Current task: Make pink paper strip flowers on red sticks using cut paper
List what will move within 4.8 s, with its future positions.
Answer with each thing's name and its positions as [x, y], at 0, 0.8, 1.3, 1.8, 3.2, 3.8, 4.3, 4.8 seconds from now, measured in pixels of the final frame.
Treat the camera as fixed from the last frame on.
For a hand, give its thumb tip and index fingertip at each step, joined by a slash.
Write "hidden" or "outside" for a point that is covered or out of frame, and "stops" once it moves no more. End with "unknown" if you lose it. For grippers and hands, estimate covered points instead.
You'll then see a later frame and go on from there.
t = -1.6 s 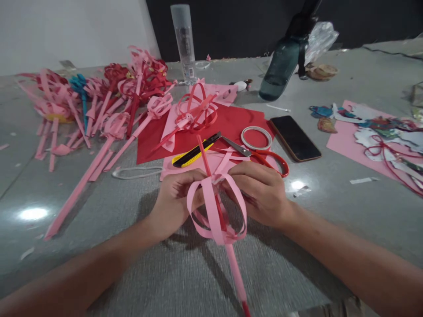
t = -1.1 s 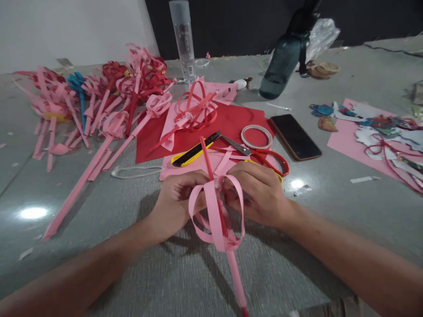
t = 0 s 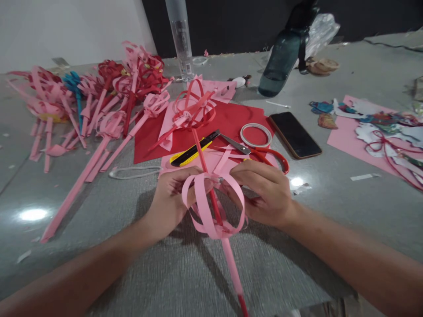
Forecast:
pink paper strip flower on red stick: [219, 217] [219, 217] [221, 220] [225, 233] [222, 219] [222, 219] [222, 220] [222, 223]
left hand: [221, 184]/[206, 200] [220, 190]/[210, 199] [222, 193]/[215, 195] [230, 203]/[218, 206] [228, 196]/[218, 197] [225, 192]/[212, 200] [220, 189]/[219, 192] [221, 190]/[219, 193]
right hand: [231, 187]/[227, 187] [227, 189]/[222, 190] [227, 187]/[225, 192] [227, 185]/[224, 186] [233, 186]/[235, 199] [238, 192]/[237, 207] [239, 194]/[234, 207] [233, 192]/[231, 204]

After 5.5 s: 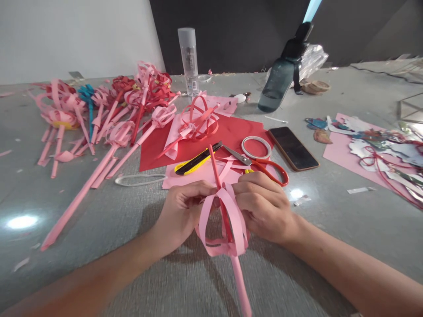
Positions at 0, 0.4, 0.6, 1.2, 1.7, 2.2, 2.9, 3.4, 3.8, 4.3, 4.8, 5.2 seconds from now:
right hand: [236, 198]/[234, 211] [235, 198]/[237, 212] [234, 198]/[237, 210] [235, 194]/[235, 200] [235, 194]/[229, 199] [234, 195]/[229, 200] [237, 195]/[231, 199] [222, 199]/[224, 197] [228, 197]/[231, 198] [228, 194]/[232, 193] [226, 198]/[233, 191] [225, 202]/[230, 199]

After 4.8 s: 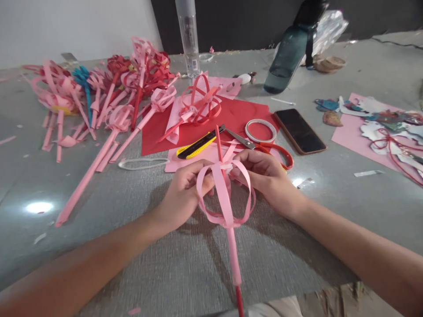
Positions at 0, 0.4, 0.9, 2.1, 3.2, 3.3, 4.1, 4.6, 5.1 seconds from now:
pink paper strip flower on red stick: [227, 207] [228, 211] [228, 212] [232, 213] [233, 214] [233, 213] [236, 214] stops
left hand: [224, 178]/[222, 181] [231, 183]/[225, 184] [228, 182]/[226, 181] [231, 185]/[226, 182] [230, 182]/[222, 185] [227, 181]/[221, 184] [230, 188]/[227, 181] stops
right hand: [228, 177]/[235, 171] [228, 183]/[233, 179] [234, 180]/[230, 184] [237, 179]/[230, 184] [238, 176]/[234, 184] [237, 176]/[232, 183] [236, 178]/[233, 179] [239, 172]/[231, 178] [241, 172]/[232, 178]

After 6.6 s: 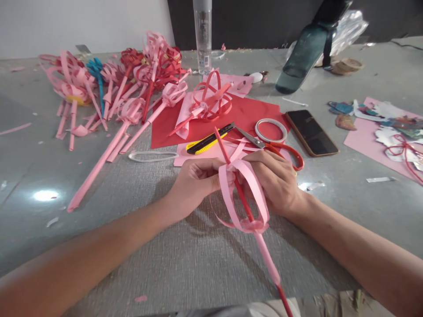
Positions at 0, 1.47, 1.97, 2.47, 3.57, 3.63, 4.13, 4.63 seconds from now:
pink paper strip flower on red stick: [247, 208] [240, 199] [240, 202] [240, 203] [236, 202] stops
left hand: [242, 178]/[230, 182] [235, 171]/[231, 163] [235, 173]/[231, 160] [236, 174]/[231, 163] [235, 173]/[229, 167] [234, 171]/[230, 165] [236, 172]/[232, 166] [237, 172]/[229, 168]
right hand: [254, 173]/[238, 176] [248, 175]/[241, 176] [251, 174]/[243, 177] [250, 174]/[243, 179] [250, 180]/[245, 176] [248, 179]/[244, 178] [246, 180]/[247, 176] [254, 171]/[247, 172]

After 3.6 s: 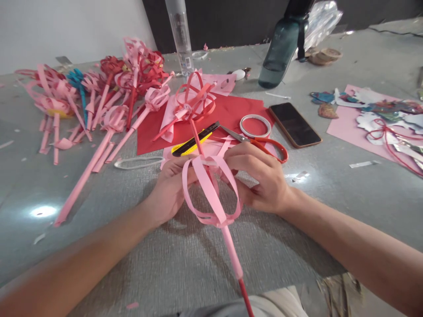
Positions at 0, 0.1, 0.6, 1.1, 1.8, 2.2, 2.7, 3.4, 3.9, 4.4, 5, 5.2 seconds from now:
pink paper strip flower on red stick: [215, 202] [215, 201] [216, 202] [217, 201] [210, 190] [207, 184] [211, 187] [212, 187] [210, 191] [214, 197] [215, 203] [213, 208]
left hand: [212, 173]/[208, 167] [211, 171]/[209, 165] [213, 171]/[210, 166] [215, 172]/[208, 168] [206, 157]/[202, 161] [201, 153]/[200, 160] [205, 158]/[207, 164] [207, 162]/[203, 160] [203, 161]/[197, 159] [209, 166]/[206, 166] [212, 173]/[214, 165] [214, 175]/[211, 168]
right hand: [229, 178]/[222, 174] [228, 177]/[222, 177] [226, 179]/[225, 174] [233, 169]/[226, 171] [235, 165]/[227, 164] [229, 159]/[223, 157] [226, 160]/[222, 150] [225, 164]/[220, 160] [215, 175]/[222, 170] [217, 178]/[223, 160] [221, 170]/[224, 167] [216, 173]/[222, 171]

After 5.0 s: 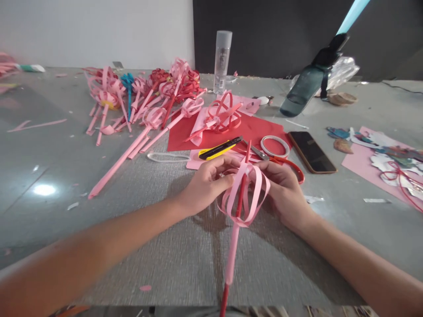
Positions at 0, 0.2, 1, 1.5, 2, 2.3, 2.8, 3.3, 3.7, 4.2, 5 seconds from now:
pink paper strip flower on red stick: [240, 204] [238, 208] [231, 196] [233, 196] [241, 216] [242, 224] [236, 229] [226, 226] [223, 225] [231, 209] [250, 158]
left hand: [242, 177]/[243, 171] [246, 178]/[242, 172] [236, 165]/[230, 166] [234, 162]/[229, 165] [243, 177]/[241, 180] [245, 180]/[242, 182] [241, 177]/[241, 177] [245, 174]/[243, 172] [246, 177]/[246, 178] [242, 174]/[243, 169] [216, 167]/[209, 175]
right hand: [250, 175]/[250, 175] [247, 177]/[249, 177] [250, 186]/[244, 187] [256, 171]/[251, 161] [262, 165]/[253, 150] [262, 163]/[251, 155] [253, 170]/[248, 165] [254, 174]/[254, 169] [258, 171]/[259, 173] [269, 160]/[273, 165] [297, 147]/[298, 146]

